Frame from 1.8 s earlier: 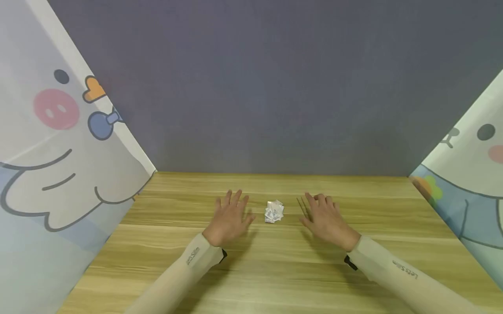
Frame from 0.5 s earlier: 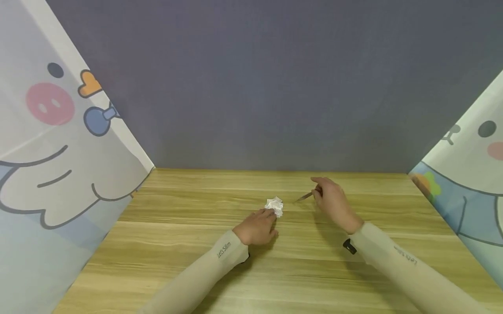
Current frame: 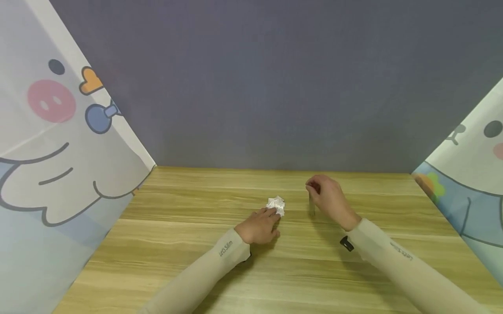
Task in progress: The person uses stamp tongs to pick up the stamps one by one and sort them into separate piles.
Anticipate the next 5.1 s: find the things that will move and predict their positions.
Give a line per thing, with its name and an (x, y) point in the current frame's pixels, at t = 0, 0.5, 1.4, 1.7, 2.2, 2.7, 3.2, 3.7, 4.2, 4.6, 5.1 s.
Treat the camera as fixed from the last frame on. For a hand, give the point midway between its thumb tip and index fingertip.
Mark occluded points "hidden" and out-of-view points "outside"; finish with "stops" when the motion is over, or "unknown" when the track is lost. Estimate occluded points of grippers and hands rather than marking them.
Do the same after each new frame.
metal stamp tongs: (310, 196) (312, 202) (292, 188) (291, 187) (300, 182) (320, 176) (321, 178) (323, 177) (308, 180) (289, 186) (284, 188)
pinkish postage stamp: hidden hidden hidden (279, 206) (285, 201) (304, 193) (308, 196) stops
right hand: (309, 188) (312, 199) (288, 191) (286, 193) (295, 185) (316, 178) (318, 181) (319, 180) (303, 184) (284, 191) (279, 193)

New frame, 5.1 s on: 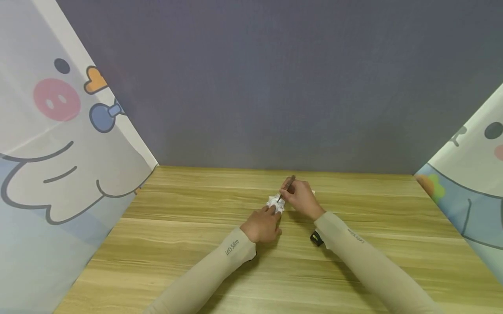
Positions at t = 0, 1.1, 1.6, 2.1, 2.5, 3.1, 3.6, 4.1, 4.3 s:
metal stamp tongs: (286, 188) (312, 172) (296, 174) (266, 176) (249, 181) (244, 182) (262, 174) (291, 179) (295, 184)
white postage stamp: (277, 204) (294, 188) (280, 190) (254, 195) (240, 196) (235, 197) stops
left hand: (281, 226) (283, 224) (273, 219) (253, 214) (246, 214) (240, 215) (240, 214) (266, 218) (272, 221)
right hand: (281, 193) (306, 174) (291, 177) (261, 180) (245, 183) (239, 185) (257, 178) (287, 185) (291, 189)

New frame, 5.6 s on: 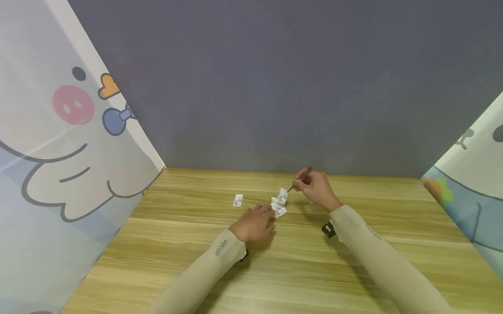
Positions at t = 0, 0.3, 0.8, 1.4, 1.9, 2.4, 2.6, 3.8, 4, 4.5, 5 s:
metal stamp tongs: (299, 180) (290, 177) (265, 174) (249, 182) (250, 181) (262, 176) (274, 178) (284, 185) (287, 181) (285, 174) (272, 173)
white postage stamp: (283, 195) (272, 192) (250, 192) (239, 198) stops
white postage stamp: hidden hidden hidden hidden hidden hidden hidden (276, 205) (277, 201) (274, 193) (261, 193)
left hand: (275, 223) (264, 217) (244, 211) (241, 217) (242, 216) (242, 213) (245, 212) (276, 227) (276, 227) (266, 220) (249, 214)
right hand: (295, 184) (285, 180) (260, 178) (244, 184) (245, 184) (258, 179) (270, 183) (281, 190) (283, 185) (280, 177) (266, 178)

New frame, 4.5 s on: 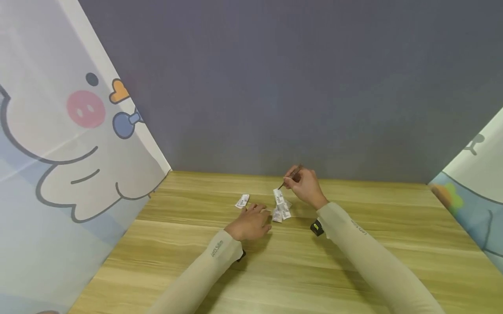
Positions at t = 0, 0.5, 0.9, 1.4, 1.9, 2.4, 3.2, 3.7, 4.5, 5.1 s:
metal stamp tongs: (290, 177) (277, 177) (257, 181) (249, 185) (257, 182) (288, 183) (294, 190) (297, 190) (299, 189) (304, 183)
white postage stamp: (279, 196) (266, 196) (248, 199) (243, 200) stops
left hand: (271, 224) (254, 218) (245, 215) (247, 217) (247, 217) (259, 217) (285, 229) (284, 228) unknown
right hand: (285, 180) (272, 181) (253, 184) (245, 187) (253, 185) (284, 187) (291, 196) (292, 194) (294, 195) (299, 187)

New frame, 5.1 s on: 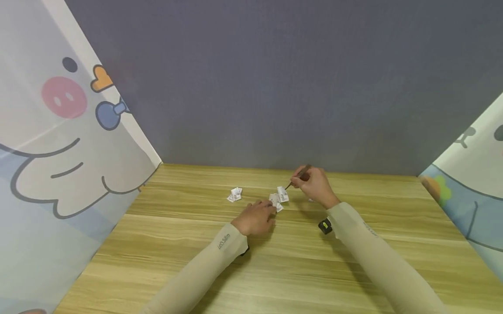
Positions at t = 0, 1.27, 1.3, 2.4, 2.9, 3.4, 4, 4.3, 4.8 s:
metal stamp tongs: (297, 177) (247, 178) (247, 178) (277, 176) (289, 181) (285, 183) (293, 176) (309, 173) (327, 178)
white postage stamp: (283, 194) (237, 194) stops
pinkish postage stamp: hidden hidden hidden hidden hidden (276, 199) (280, 195) (294, 192) (314, 196)
left hand: (276, 219) (238, 208) (238, 209) (252, 212) (273, 219) (274, 222) (275, 222) (282, 217) (305, 220)
right hand: (292, 181) (242, 181) (242, 181) (273, 180) (285, 186) (281, 187) (288, 180) (305, 176) (322, 181)

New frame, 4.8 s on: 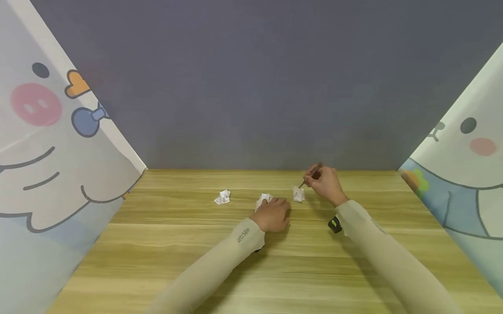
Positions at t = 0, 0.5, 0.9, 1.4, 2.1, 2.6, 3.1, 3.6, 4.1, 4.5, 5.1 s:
metal stamp tongs: (310, 175) (311, 179) (314, 177) (307, 176) (279, 185) (269, 187) (270, 183) (261, 177) (288, 176) (308, 178) (311, 181)
pinkish postage stamp: hidden hidden hidden hidden hidden (261, 206) (258, 202) (247, 195) (274, 194) (295, 196) (298, 195)
left hand: (291, 217) (302, 217) (303, 216) (291, 210) (261, 213) (259, 223) (259, 223) (244, 221) (259, 215) (292, 215) (298, 214)
right hand: (306, 178) (308, 182) (311, 180) (303, 180) (276, 188) (266, 193) (265, 189) (255, 181) (283, 180) (304, 181) (308, 183)

